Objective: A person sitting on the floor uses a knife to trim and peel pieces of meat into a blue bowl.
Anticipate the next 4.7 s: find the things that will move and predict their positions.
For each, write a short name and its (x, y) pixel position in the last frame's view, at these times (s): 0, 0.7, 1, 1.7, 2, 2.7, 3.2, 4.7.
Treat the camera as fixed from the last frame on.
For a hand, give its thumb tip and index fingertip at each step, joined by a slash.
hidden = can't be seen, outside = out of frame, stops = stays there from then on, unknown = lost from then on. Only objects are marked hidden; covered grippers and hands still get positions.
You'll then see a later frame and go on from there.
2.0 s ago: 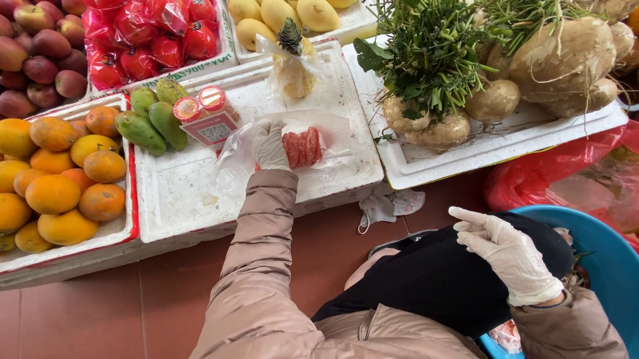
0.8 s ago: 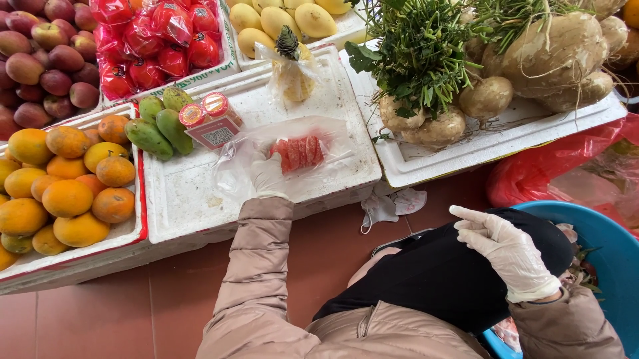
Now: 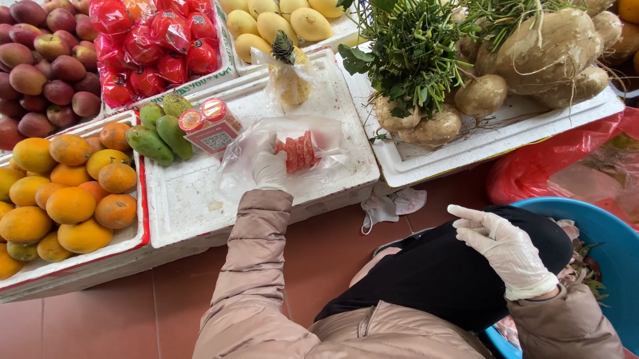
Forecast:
knife with wooden handle: hidden hidden hidden hidden (523, 272) (544, 264) outside outside
left hand: (282, 156)/(274, 134) (283, 136)/(291, 148) (272, 143)/(274, 139) (368, 186)/(355, 152) (583, 217)/(586, 137) (555, 178)/(550, 160) (557, 203)/(560, 198) (601, 310)/(592, 278)
right hand: (462, 236)/(455, 210) (460, 237)/(454, 212) (463, 241)/(457, 214) outside (527, 286)/(554, 272) (547, 289)/(582, 276) outside (609, 314)/outside

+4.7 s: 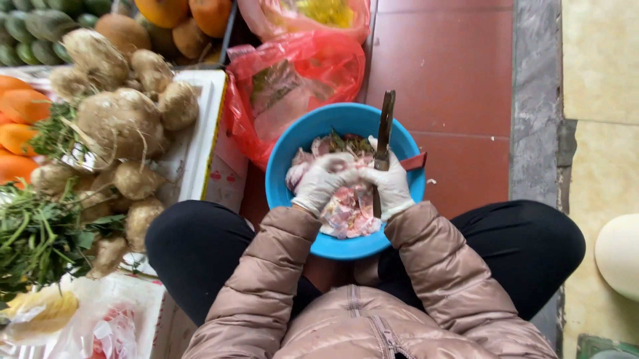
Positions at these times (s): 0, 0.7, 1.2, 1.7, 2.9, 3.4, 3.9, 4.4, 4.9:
knife with wooden handle: (382, 152) (373, 172) (367, 169) (355, 178) (365, 166) (334, 181) (333, 177) (337, 175) (336, 161)
pink pomelo segment with membrane: (348, 172) (330, 147) (328, 146) (324, 152) (315, 150) (323, 150) (330, 155) (332, 153) (346, 156)
left hand: (361, 170)/(348, 159) (322, 131)/(333, 127) (315, 131)/(334, 129) (313, 135)/(331, 133) (306, 126)/(327, 140) (323, 127)/(329, 136) (326, 121)/(329, 130) (326, 126)/(326, 140) (339, 131)/(332, 153)
right hand: (355, 172)/(372, 143) (365, 166)/(374, 132) (366, 145)/(353, 132) (353, 158)/(344, 141) (362, 161)/(362, 141) (337, 192)/(340, 161) (326, 184)/(331, 143) (330, 183)/(342, 138) (334, 173)/(345, 131)

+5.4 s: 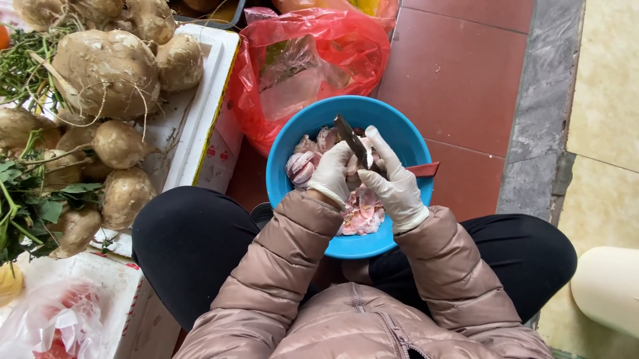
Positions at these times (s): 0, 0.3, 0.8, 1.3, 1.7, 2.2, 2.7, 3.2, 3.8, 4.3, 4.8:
knife with wooden handle: (360, 154) (378, 156) (388, 153) (386, 162) (380, 161) (379, 158) (381, 159) (383, 162) (387, 158) (391, 158) (370, 169)
pink pomelo segment with membrane: (359, 155) (357, 161) (356, 163) (357, 155) (363, 158) (366, 162) (366, 165) (365, 168) (364, 169) (350, 163) (349, 169)
left hand: (367, 137)/(362, 154) (363, 140)/(376, 138) (371, 139)/(372, 135) (358, 132)/(357, 129) (356, 129)/(360, 124) (365, 134)/(366, 132) (371, 136)/(372, 133) (372, 135)/(371, 133) (372, 141)/(374, 137) (351, 134)/(358, 131) (361, 144)/(361, 137)
right hand: (357, 170)/(372, 128) (382, 160)/(378, 142) (397, 150)/(382, 152) (391, 158)/(378, 141) (378, 159)/(372, 136) (378, 162)/(375, 141) (381, 158)/(375, 144) (386, 157)/(375, 145) (394, 149)/(380, 144) (392, 159)/(392, 127) (365, 189)/(370, 148)

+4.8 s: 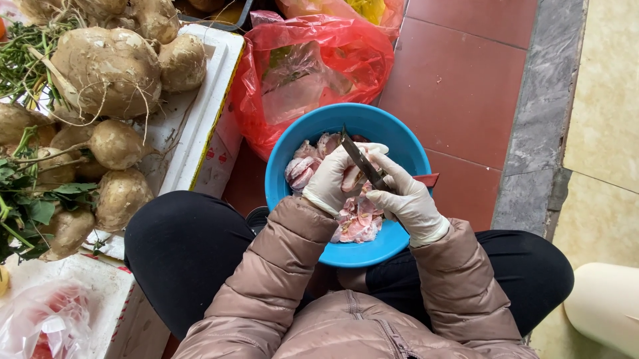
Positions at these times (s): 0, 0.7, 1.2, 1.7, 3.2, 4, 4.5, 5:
knife with wooden handle: (373, 177) (374, 178) (374, 179) (386, 180) (378, 179) (382, 180) (389, 185) (392, 184)
pink pomelo segment with membrane: (352, 176) (352, 178) (348, 182) (350, 180) (355, 174) (349, 180) (353, 181) (366, 165)
left hand: (366, 151)/(367, 144) (367, 155)/(369, 150) (367, 164)/(371, 154) (364, 158)/(362, 156) (360, 148)/(354, 150) (358, 153)/(356, 152) (356, 159)/(364, 160) (395, 185)/(381, 146)
right hand: (368, 196)/(374, 155) (371, 194)/(373, 158) (373, 203)/(369, 164) (390, 186)/(380, 160) (378, 182)/(374, 154) (387, 182)/(373, 158) (404, 184)/(374, 161) (404, 171)/(377, 165)

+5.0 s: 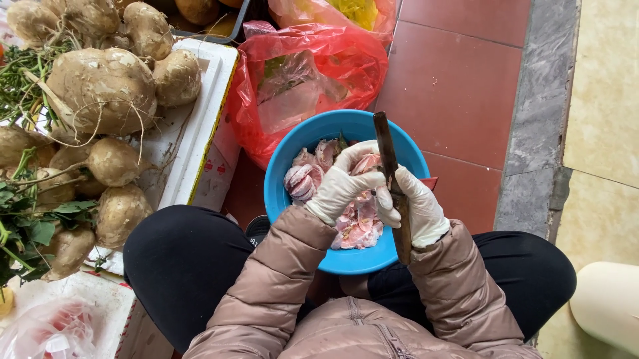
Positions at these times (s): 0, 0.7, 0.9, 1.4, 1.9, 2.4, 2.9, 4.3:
knife with wooden handle: (392, 182) (387, 203) (361, 235) (365, 238) stops
pink pomelo segment with membrane: (365, 165) (334, 152) (334, 151) (362, 154) (364, 154) (363, 157) (365, 164) (361, 166)
left hand: (395, 183)/(380, 144) (315, 127)/(333, 118) (302, 131)/(334, 119) (339, 143)/(367, 132) (379, 151)/(371, 132) (375, 149)/(365, 131) (365, 144)/(369, 137) (359, 134)/(374, 142)
right hand: (404, 169)/(377, 163) (380, 169)/(384, 160) (346, 221)/(347, 197) (361, 166)/(368, 154) (373, 166)/(376, 160) (369, 170)/(372, 165) (368, 165)/(373, 164) (406, 141)/(414, 153)

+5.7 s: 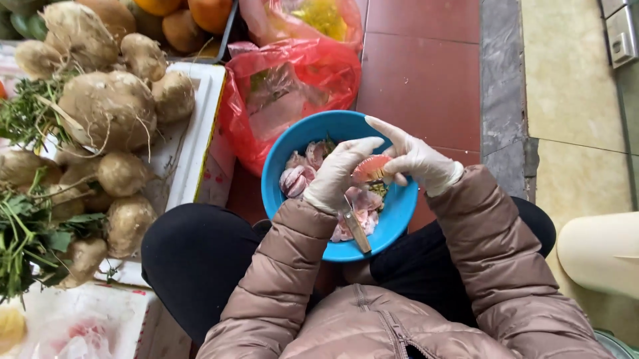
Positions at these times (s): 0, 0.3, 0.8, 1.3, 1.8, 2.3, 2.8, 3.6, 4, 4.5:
pink pomelo segment with membrane: (370, 168) (366, 157) (370, 151) (369, 149) (371, 158) (372, 160) (371, 161) (366, 166) (363, 168) (340, 159)
left hand: (376, 141)/(373, 139) (365, 140)/(366, 139) (366, 141)/(367, 130) (363, 143)/(364, 126) (362, 148)/(368, 139) (363, 149)/(370, 142) (373, 146)/(375, 145) (374, 150)/(375, 150) (357, 141)/(370, 148) (344, 138)/(343, 145)
right hand: (388, 171)/(375, 117) (400, 144)/(398, 132) (381, 148)/(381, 144) (384, 152)/(380, 147) (390, 156)/(386, 156) (389, 156)/(387, 156) (388, 152)/(385, 154) (377, 159)/(379, 155) (373, 162)/(375, 161) (350, 171)/(354, 146)

